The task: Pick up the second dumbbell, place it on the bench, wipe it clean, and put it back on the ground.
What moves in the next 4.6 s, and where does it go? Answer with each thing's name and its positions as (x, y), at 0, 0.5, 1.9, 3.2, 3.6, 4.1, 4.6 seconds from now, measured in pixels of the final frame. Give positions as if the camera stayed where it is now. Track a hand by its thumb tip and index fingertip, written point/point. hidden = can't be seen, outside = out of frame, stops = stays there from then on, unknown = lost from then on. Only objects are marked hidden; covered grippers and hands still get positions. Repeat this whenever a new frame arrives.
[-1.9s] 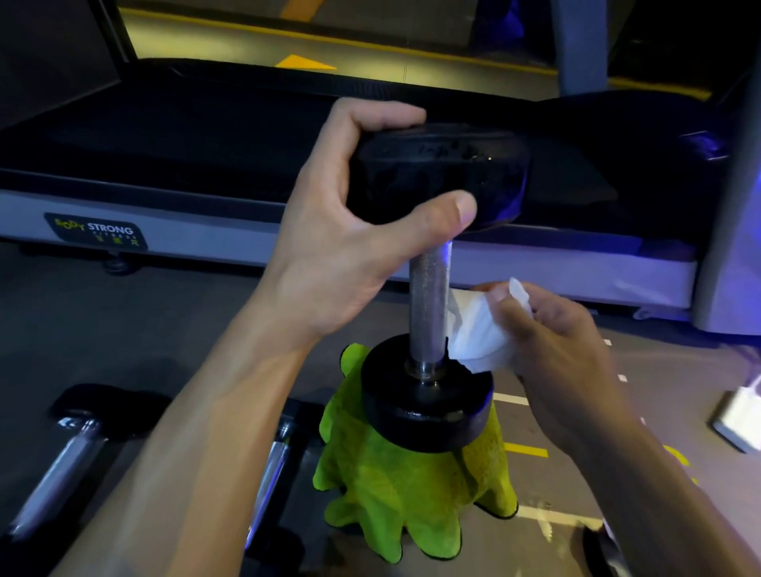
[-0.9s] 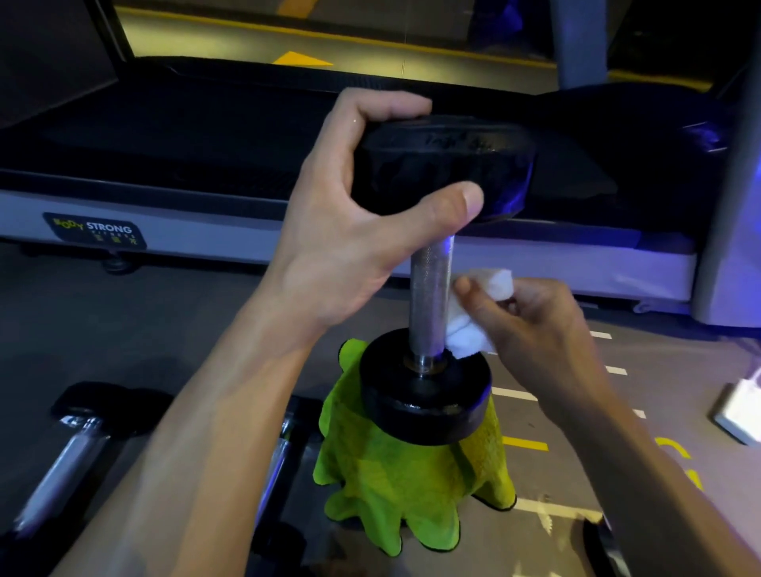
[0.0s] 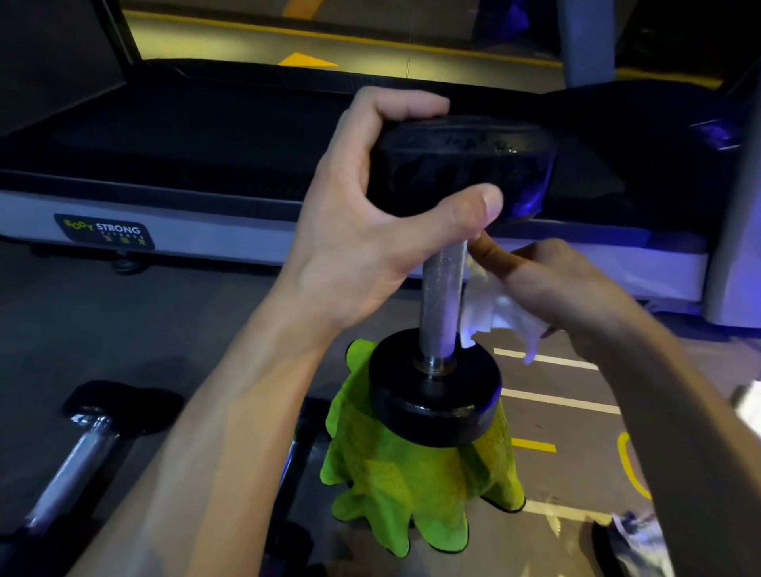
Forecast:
black dumbbell with chrome handle: (442, 287) (442, 288) (449, 282) (437, 282) (429, 279) (437, 282) (438, 282)
white wet wipe: (495, 308) (492, 313) (437, 323) (423, 292) (419, 273) (430, 259) (408, 252)
left hand: (483, 189)/(433, 119) (489, 193)/(436, 120) (496, 195)/(447, 121) (479, 176)/(424, 115) (469, 170)/(417, 113) (434, 121)/(437, 112) (457, 122)/(445, 112)
right hand: (461, 225)/(488, 301) (460, 258)/(511, 279) (435, 244)/(405, 289) (445, 241)/(413, 261) (422, 249)/(404, 265) (450, 216)/(432, 252) (425, 227)/(406, 232)

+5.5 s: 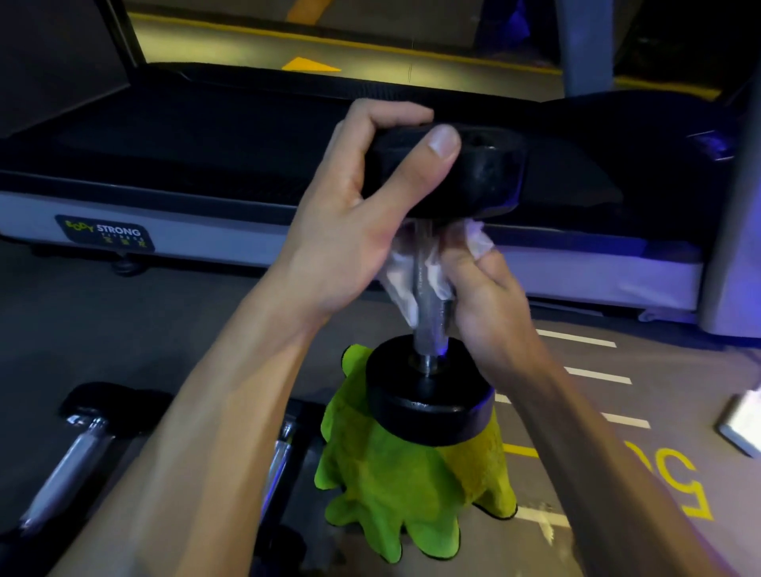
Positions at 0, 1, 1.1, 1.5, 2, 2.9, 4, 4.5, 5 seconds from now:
black dumbbell with chrome handle: (432, 287) (427, 292) (425, 290) (418, 289) (431, 293) (438, 289) (446, 291) (426, 287) (412, 293)
white wet wipe: (422, 271) (443, 340) (442, 340) (424, 360) (427, 351) (418, 324) (449, 252) (407, 262) (436, 346)
left hand: (444, 135)/(434, 122) (434, 151)/(429, 129) (432, 149)/(427, 128) (411, 146)/(408, 128) (446, 151)/(436, 130) (471, 143)/(454, 122) (481, 149)/(463, 128) (424, 143)/(417, 125) (387, 157)/(387, 135)
right hand: (436, 232)/(408, 285) (432, 359)/(431, 367) (437, 336)/(429, 364) (410, 401)/(432, 385) (431, 377)/(404, 339) (406, 296)/(404, 307) (466, 234)/(429, 247) (411, 236)/(400, 249) (431, 356)/(408, 338)

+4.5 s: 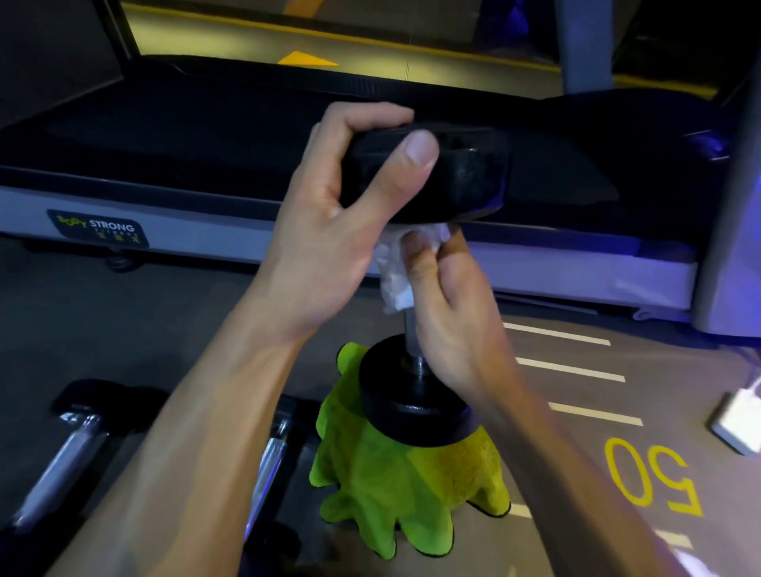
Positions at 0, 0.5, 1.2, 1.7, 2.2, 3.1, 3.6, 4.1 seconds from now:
black dumbbell with chrome handle: (420, 287) (403, 293) (392, 288) (396, 291) (392, 297) (329, 308) (120, 438) (166, 486)
white wet wipe: (402, 262) (430, 345) (397, 330) (406, 340) (413, 350) (461, 358) (231, 516) (224, 485)
left hand: (418, 142)/(412, 123) (380, 156)/(382, 133) (353, 148)/(360, 128) (366, 158)/(368, 135) (364, 166)/(363, 141) (349, 293)/(352, 288) (163, 426)/(139, 445) (195, 477)/(175, 488)
right hand: (405, 235)/(395, 248) (425, 356)/(403, 337) (386, 325)/(386, 321) (382, 352)/(388, 333) (401, 371)/(400, 338) (478, 332)/(439, 334) (206, 514)/(230, 476) (214, 462)/(229, 473)

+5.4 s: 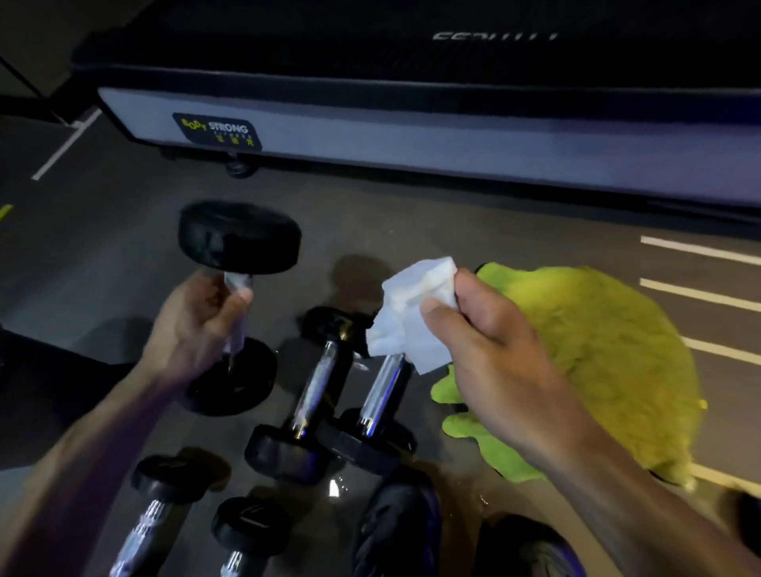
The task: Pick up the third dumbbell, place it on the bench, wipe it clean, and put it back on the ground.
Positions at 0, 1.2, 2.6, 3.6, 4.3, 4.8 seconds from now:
black dumbbell with chrome handle: (235, 312) outside (737, 175) outside outside outside
white wet wipe: (413, 312) (692, 245) (660, 288) (646, 212) (689, 132) (664, 177)
left hand: (250, 288)/(239, 308) outside/(737, 121) (690, 70)/outside (753, 75)/outside outside outside
right hand: (426, 295)/(435, 329) (693, 246)/(642, 218) (668, 304)/(699, 291) (678, 201)/(665, 187) (739, 144)/(740, 113) (667, 255)/(642, 179)

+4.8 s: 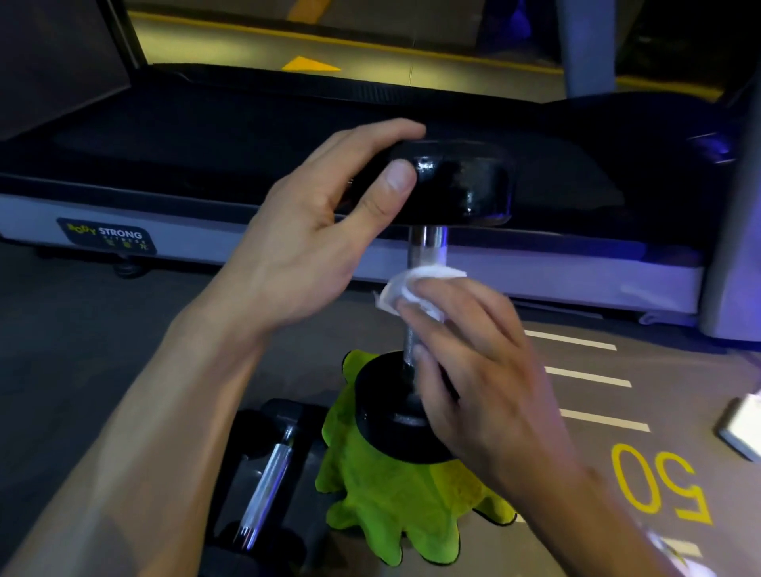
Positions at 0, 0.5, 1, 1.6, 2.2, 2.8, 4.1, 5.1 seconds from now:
black dumbbell with chrome handle: (423, 297) (429, 301) (436, 314) (423, 315) (418, 302) (405, 290) (411, 298) (413, 306)
white wet wipe: (416, 290) (401, 262) (429, 320) (403, 391) (404, 300) (408, 283) (406, 296) (401, 347)
left hand: (397, 162)/(413, 129) (405, 169)/(417, 131) (432, 192)/(437, 143) (464, 193)/(398, 159) (441, 183)/(394, 151) (407, 169)/(375, 149) (412, 174)/(377, 148) (404, 185)/(382, 150)
right hand: (428, 337)/(405, 292) (392, 324)/(408, 292) (391, 387)/(404, 348) (431, 419)/(408, 410) (422, 311)/(410, 303) (411, 343)/(400, 289) (432, 335)/(394, 303) (426, 360)/(403, 367)

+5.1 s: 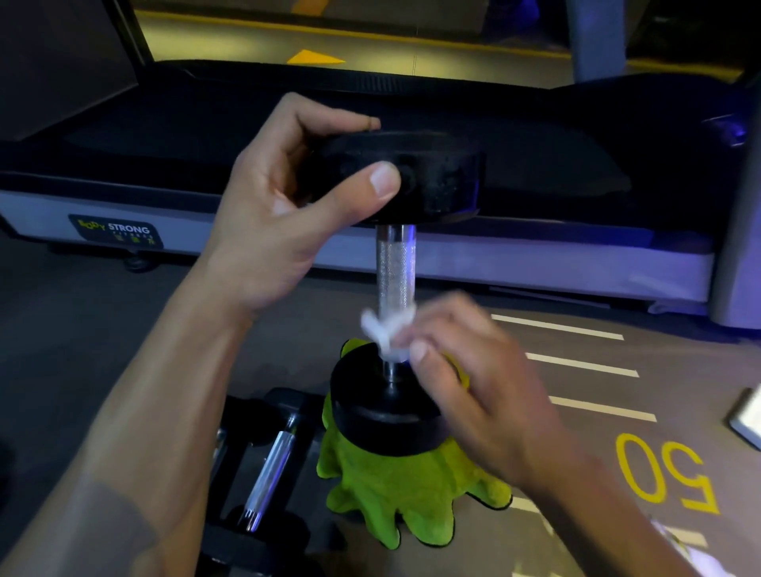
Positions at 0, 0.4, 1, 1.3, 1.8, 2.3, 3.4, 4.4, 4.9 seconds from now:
black dumbbell with chrome handle: (396, 288) (394, 288) (390, 284) (389, 283) (379, 296) (389, 298) (386, 298) (385, 300) (388, 304)
white wet wipe: (389, 331) (387, 346) (395, 227) (389, 250) (379, 301) (374, 356) (389, 342) (393, 310) (377, 367)
left hand: (383, 166)/(363, 133) (381, 164)/(362, 130) (375, 157)/(356, 129) (405, 158)/(348, 149) (372, 182)/(334, 150) (425, 178)/(385, 143) (386, 175)/(378, 137) (387, 176)/(377, 141) (457, 191)/(386, 149)
right hand: (414, 343)/(391, 350) (403, 357)/(385, 355) (378, 311)/(382, 239) (365, 332)/(379, 250) (397, 344)/(372, 314) (336, 408)/(367, 396) (399, 376)/(376, 353) (389, 391)/(395, 320) (374, 406)/(364, 396)

